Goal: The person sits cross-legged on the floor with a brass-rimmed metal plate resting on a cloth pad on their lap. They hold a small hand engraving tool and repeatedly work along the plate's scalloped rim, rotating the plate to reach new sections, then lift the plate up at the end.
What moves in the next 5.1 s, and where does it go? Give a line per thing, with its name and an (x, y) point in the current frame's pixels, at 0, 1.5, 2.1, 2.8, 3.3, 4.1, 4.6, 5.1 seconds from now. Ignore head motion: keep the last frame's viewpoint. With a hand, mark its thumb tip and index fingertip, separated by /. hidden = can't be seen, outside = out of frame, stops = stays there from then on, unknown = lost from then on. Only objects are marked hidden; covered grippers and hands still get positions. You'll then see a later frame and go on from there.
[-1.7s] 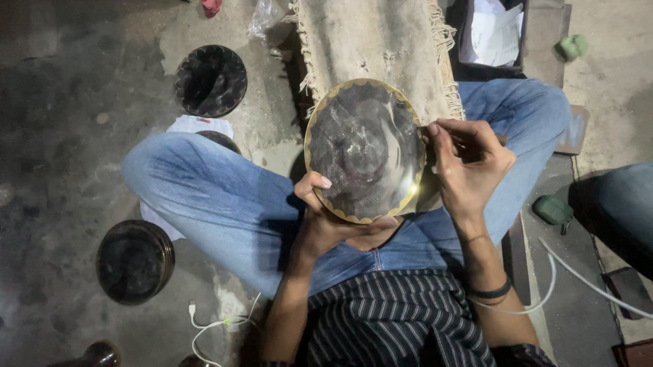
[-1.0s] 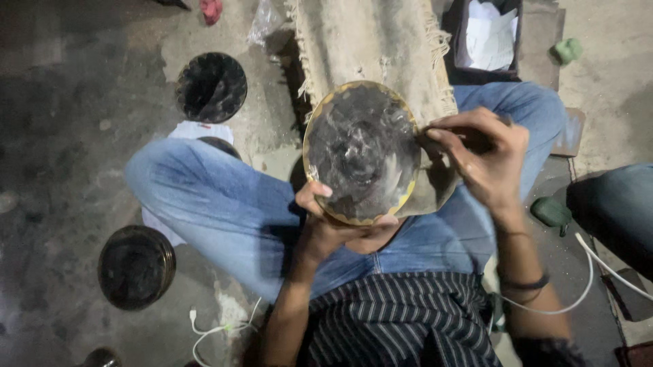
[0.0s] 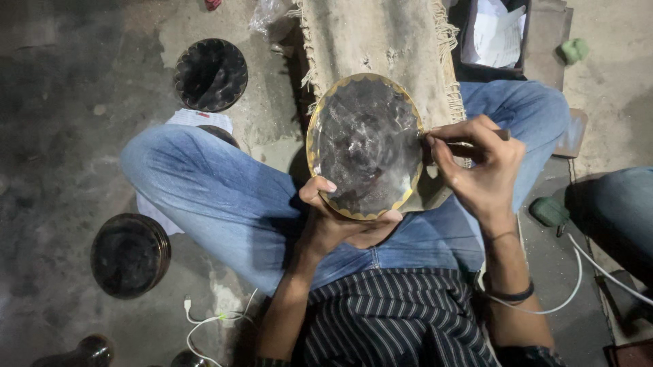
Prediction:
dark metal plate with scalloped brass rim: (364, 147) (364, 143) (365, 144) (370, 141) (362, 143) (367, 148) (371, 160) (371, 162)
small hand engraving tool: (465, 137) (466, 135) (465, 154) (466, 151) (467, 143) (469, 136) stops
left hand: (394, 222)/(335, 182) (392, 214)/(392, 203) (393, 206)/(405, 200) (392, 214)/(401, 203) (347, 213)/(294, 154) (381, 228)/(332, 160) (392, 237)/(355, 170) (392, 234)/(330, 176)

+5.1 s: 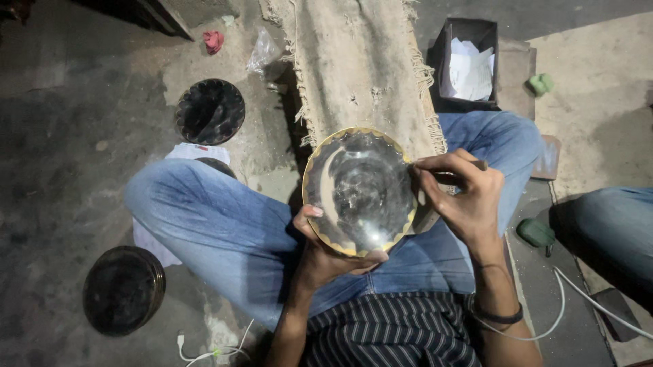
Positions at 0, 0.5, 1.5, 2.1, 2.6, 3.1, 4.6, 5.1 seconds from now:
dark metal plate with scalloped brass rim: (360, 192) (360, 190) (357, 188) (355, 187) (353, 183) (351, 182) (359, 187) (358, 187)
small hand engraving tool: (449, 166) (460, 162) (453, 178) (453, 172) (451, 178) (448, 180) (448, 163) (446, 162)
left hand: (383, 259)/(323, 205) (387, 253)/(329, 215) (383, 250)/(324, 214) (382, 249)/(339, 219) (384, 238)/(378, 234) (367, 235)/(328, 219) (376, 264)/(311, 200) (376, 254)/(318, 201)
right hand: (422, 171)/(421, 162) (439, 160)/(437, 150) (425, 171)/(430, 166) (427, 184)/(425, 172) (427, 173)/(431, 164) (420, 179)/(420, 170) (419, 159)/(426, 153) (420, 161)/(420, 152)

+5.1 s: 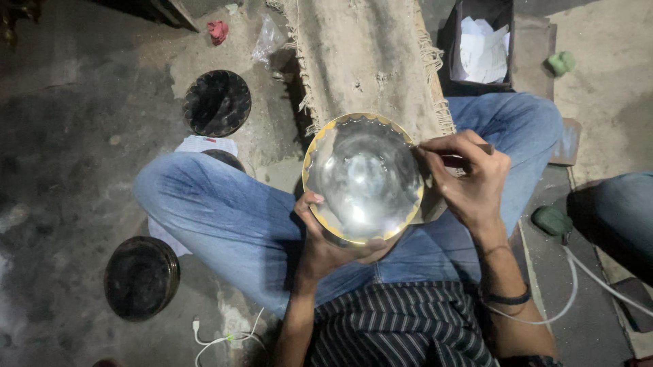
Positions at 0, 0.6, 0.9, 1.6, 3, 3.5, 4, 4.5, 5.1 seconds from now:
dark metal plate with scalloped brass rim: (363, 178) (357, 170) (358, 171) (357, 174) (351, 170) stops
small hand engraving tool: (454, 151) (462, 151) (455, 153) (451, 148) (447, 153) (457, 157) (450, 170) (448, 169) (450, 176)
left hand: (383, 246)/(323, 193) (383, 236)/(319, 197) (382, 235)/(322, 200) (389, 241)/(326, 201) (386, 235)/(321, 201) (385, 233)/(352, 213) (383, 231)/(324, 208) (383, 230)/(324, 204) (383, 234)/(302, 188)
right hand: (427, 151)/(427, 141) (436, 148)/(443, 142) (427, 149)/(434, 141) (423, 156)/(424, 146) (421, 159)/(420, 150) (431, 157)/(436, 144) (424, 163)/(432, 154) (422, 173)/(420, 162) (425, 176)/(429, 166)

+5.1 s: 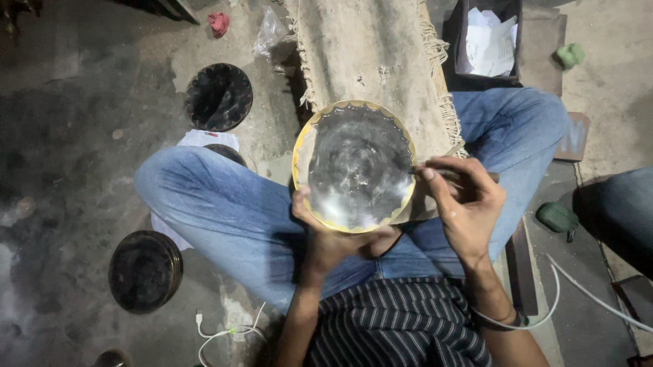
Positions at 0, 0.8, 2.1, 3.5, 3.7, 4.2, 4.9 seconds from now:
dark metal plate with scalloped brass rim: (354, 166) (363, 180) (367, 178) (364, 176) (363, 175) (363, 175) (364, 170)
small hand engraving tool: (455, 173) (465, 154) (458, 145) (462, 152) (459, 151) (458, 141) (461, 159)
left hand: (386, 231)/(304, 185) (360, 232)/(294, 181) (385, 255)/(321, 186) (382, 249)/(319, 191) (383, 249)/(324, 193) (382, 247)/(328, 201) (380, 233)/(354, 217)
right hand: (430, 173)/(434, 162) (439, 152)/(445, 141) (434, 150)/(431, 141) (431, 149)/(437, 143) (427, 148)/(432, 141) (434, 160)/(429, 148) (435, 154)/(441, 147)

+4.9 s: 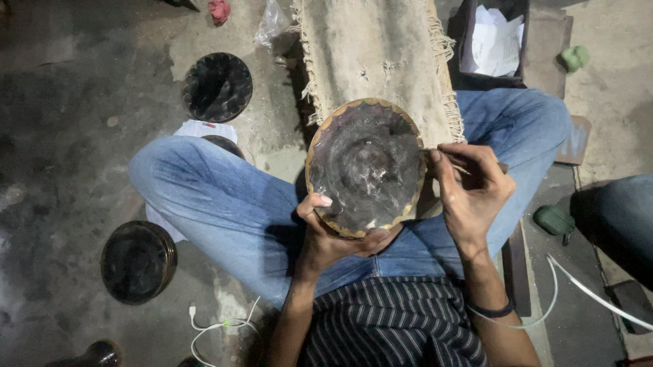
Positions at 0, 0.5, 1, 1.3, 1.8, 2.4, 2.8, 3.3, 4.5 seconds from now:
small hand engraving tool: (464, 159) (463, 154) (472, 152) (458, 157) (458, 160) (472, 162) (462, 165) (461, 166) (466, 145)
left hand: (379, 231)/(354, 215) (385, 240)/(327, 196) (384, 223)/(324, 190) (385, 228)/(331, 201) (390, 228)/(337, 196) (390, 224)/(340, 204) (393, 220)/(336, 202) (394, 219)/(336, 200) (396, 238)/(319, 186)
right hand: (438, 153)/(445, 146) (436, 160)/(434, 151) (445, 150)/(450, 140) (430, 155)/(435, 146) (430, 155)/(430, 147) (446, 158)/(450, 149) (434, 157)/(441, 150) (432, 165)/(433, 155) (438, 143)/(446, 137)

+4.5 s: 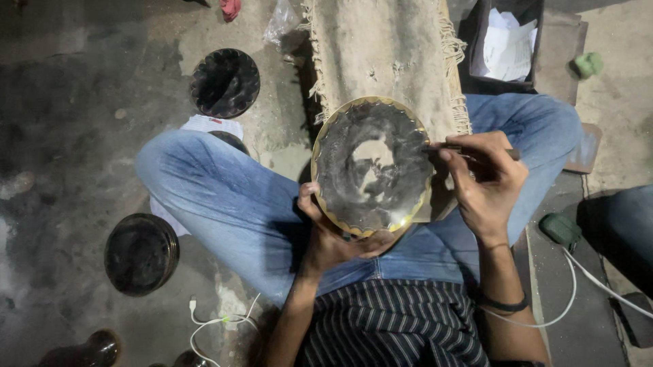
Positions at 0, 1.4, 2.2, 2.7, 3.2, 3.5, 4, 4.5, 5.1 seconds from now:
small hand engraving tool: (472, 151) (465, 133) (466, 151) (467, 143) (469, 158) (467, 159) (469, 149) (471, 168) (468, 167)
left hand: (398, 241)/(322, 186) (392, 249)/(331, 186) (397, 249)/(332, 194) (391, 242)/(359, 209) (386, 237)/(329, 194) (386, 237)/(327, 194) (378, 227)/(342, 204) (394, 234)/(349, 200) (399, 236)/(332, 196)
right hand: (444, 147)/(452, 142) (437, 155)/(437, 141) (436, 144)/(442, 138) (440, 153)/(439, 144) (441, 153)/(446, 145) (440, 148)/(447, 143) (438, 161)/(439, 153) (441, 162)/(447, 156) (438, 170)/(439, 163)

